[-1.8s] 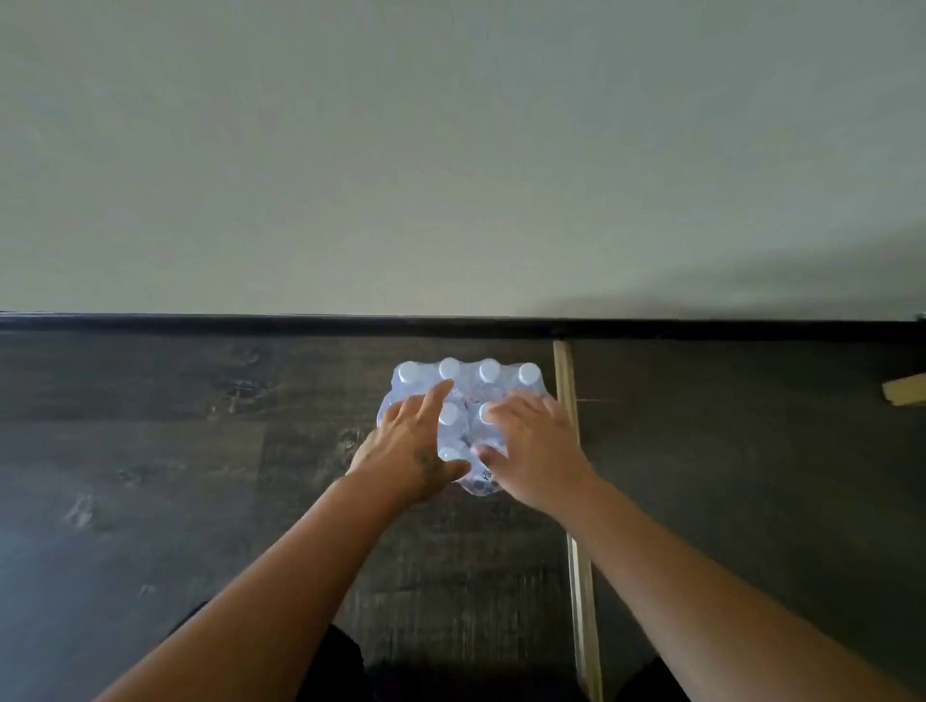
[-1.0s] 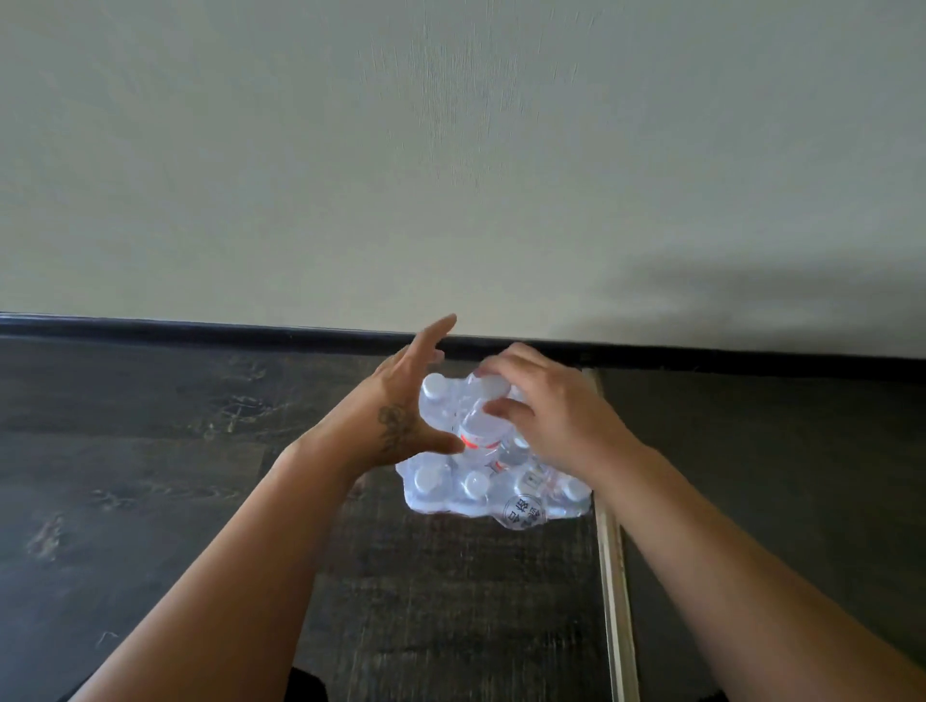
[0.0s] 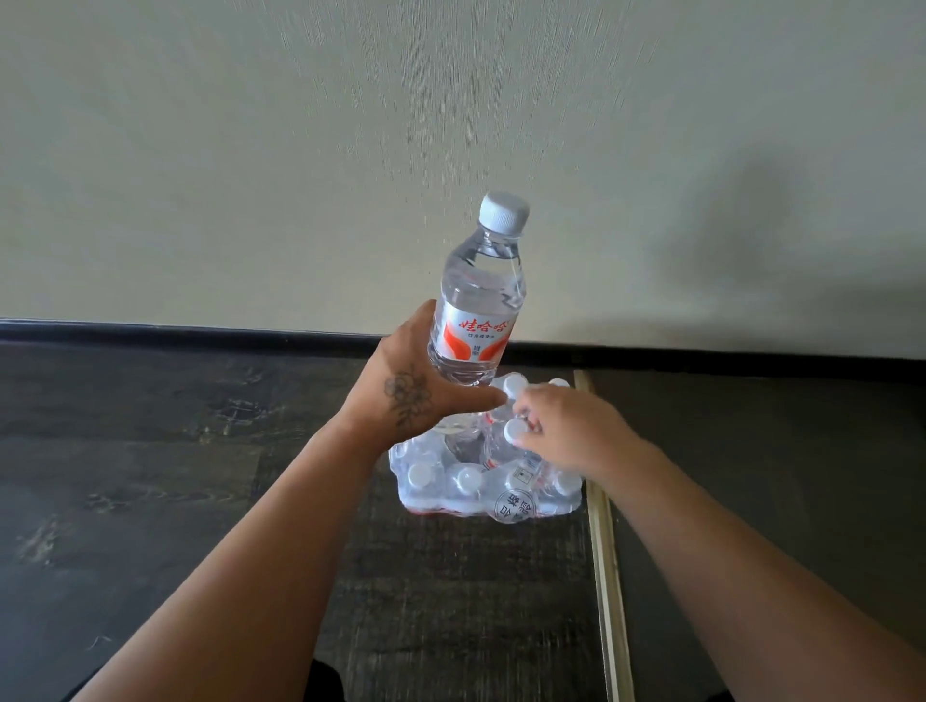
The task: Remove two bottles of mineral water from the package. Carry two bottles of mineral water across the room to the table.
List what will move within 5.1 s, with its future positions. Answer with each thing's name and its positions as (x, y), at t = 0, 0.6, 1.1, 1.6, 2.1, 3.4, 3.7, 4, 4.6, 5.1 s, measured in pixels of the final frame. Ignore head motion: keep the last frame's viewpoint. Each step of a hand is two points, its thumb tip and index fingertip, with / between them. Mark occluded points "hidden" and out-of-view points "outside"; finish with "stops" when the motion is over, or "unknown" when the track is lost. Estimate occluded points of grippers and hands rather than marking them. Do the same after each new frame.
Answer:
clear water bottle with red-and-white label: (506, 443) (512, 421) (545, 324) (547, 339) (541, 347) hidden hidden hidden hidden hidden
left hand: (503, 391)/(469, 324) (502, 385)/(468, 321) (508, 381)/(483, 322) (520, 388)/(496, 324) (527, 378)/(500, 317) unknown
right hand: (520, 431)/(523, 412) (518, 394)/(538, 376) (551, 259)/(566, 252) (532, 309)/(542, 285) (495, 384)/(524, 333) unknown

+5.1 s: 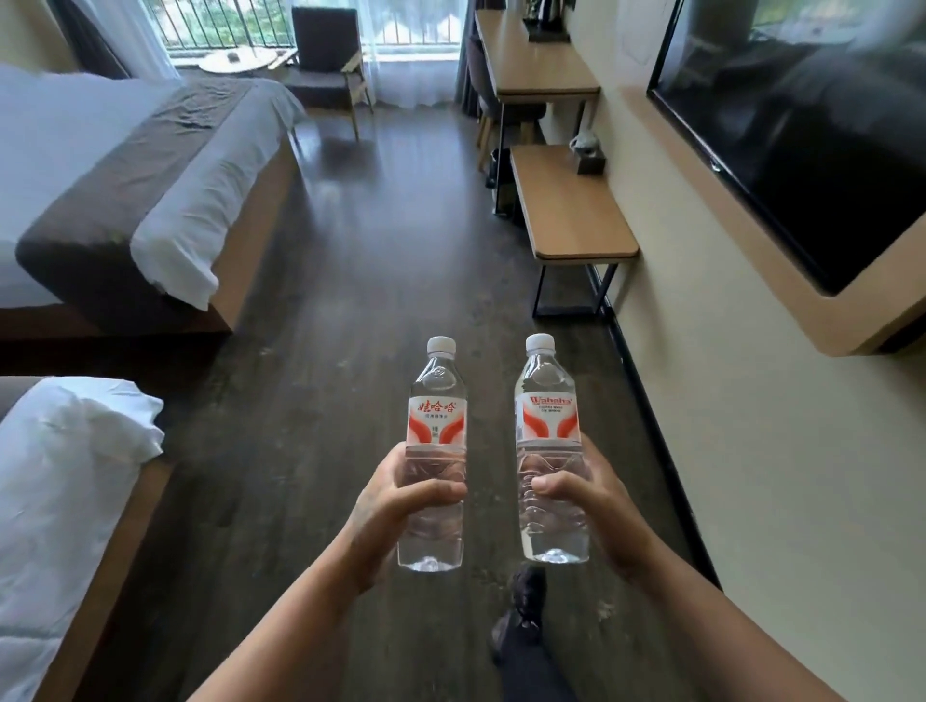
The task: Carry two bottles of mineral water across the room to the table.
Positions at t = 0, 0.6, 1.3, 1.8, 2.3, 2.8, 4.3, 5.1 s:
clear water bottle with red-and-white label: (435, 456) (437, 221) (416, 99) (412, 49) (405, 20) (406, 2) outside outside
clear water bottle with red-and-white label: (548, 452) (506, 207) (461, 99) (447, 46) (432, 26) (429, 1) outside outside
left hand: (459, 498)/(448, 458) (456, 226)/(445, 234) (424, 99)/(421, 111) (421, 46)/(417, 60) (409, 16)/(409, 29) outside/(408, 10) outside outside
right hand: (531, 485)/(535, 438) (500, 215)/(497, 218) (451, 96)/(457, 109) (442, 42)/(444, 54) (426, 23)/(431, 34) outside/(427, 7) outside outside

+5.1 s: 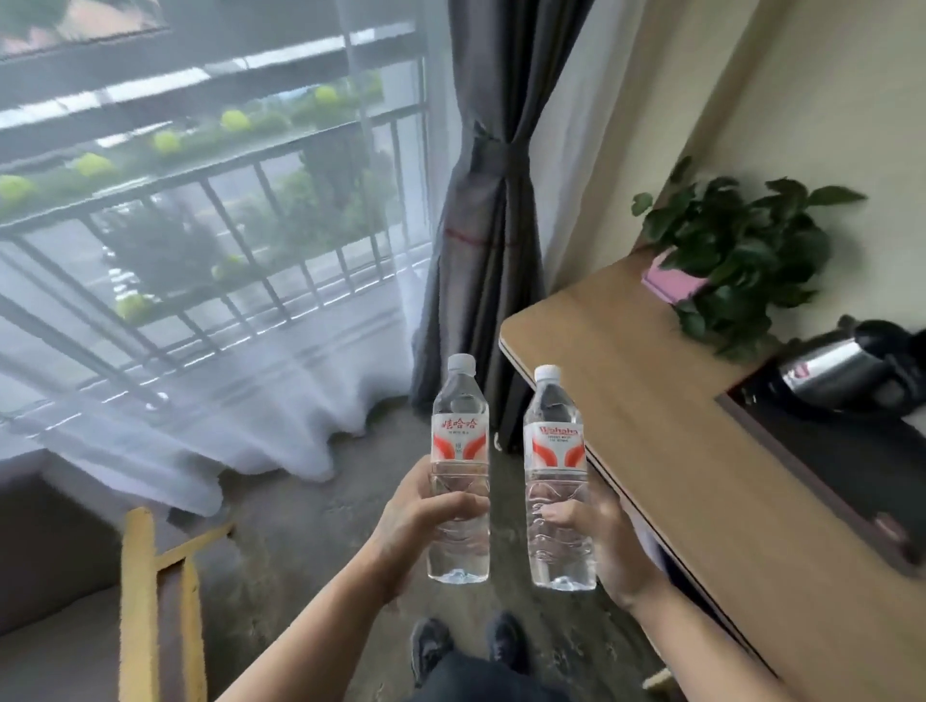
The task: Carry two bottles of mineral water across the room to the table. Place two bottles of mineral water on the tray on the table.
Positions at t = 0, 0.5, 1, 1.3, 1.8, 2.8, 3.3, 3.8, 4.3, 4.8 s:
clear water bottle with red-and-white label: (460, 470) (636, 519) (776, 547) (843, 558) (896, 536) outside outside outside outside outside
clear water bottle with red-and-white label: (556, 479) (750, 615) (880, 645) outside outside outside outside outside outside outside
left hand: (480, 506)/(480, 469) (643, 567)/(638, 542) (784, 596)/(778, 571) (860, 609)/(845, 580) (915, 582)/(899, 558) (920, 501)/(925, 468) outside outside outside outside
right hand: (544, 516)/(535, 482) (710, 632)/(706, 593) (826, 652)/(828, 617) (922, 669)/(908, 625) outside/(922, 607) outside outside outside outside outside

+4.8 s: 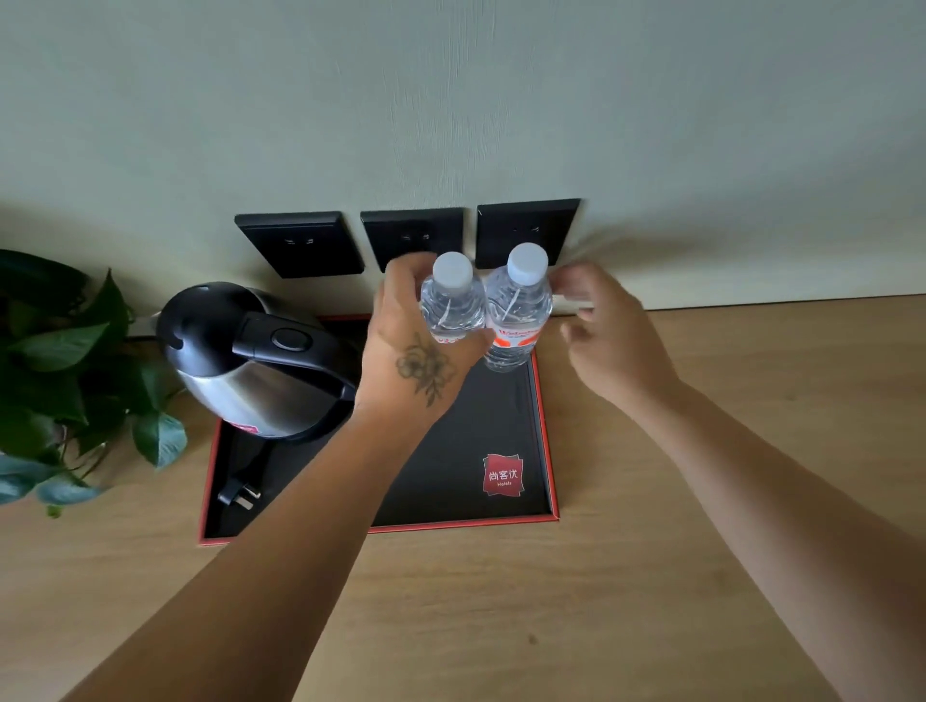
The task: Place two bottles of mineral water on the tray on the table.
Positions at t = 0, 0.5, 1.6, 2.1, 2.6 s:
left hand: (486, 332)/(435, 272) (457, 277)/(456, 269) (453, 278)/(457, 253) (466, 292)/(459, 249) (460, 285)/(459, 249)
right hand: (573, 327)/(555, 283) (540, 272)/(499, 246) (543, 262)/(520, 235) (522, 271)/(540, 241) (524, 271)/(546, 243)

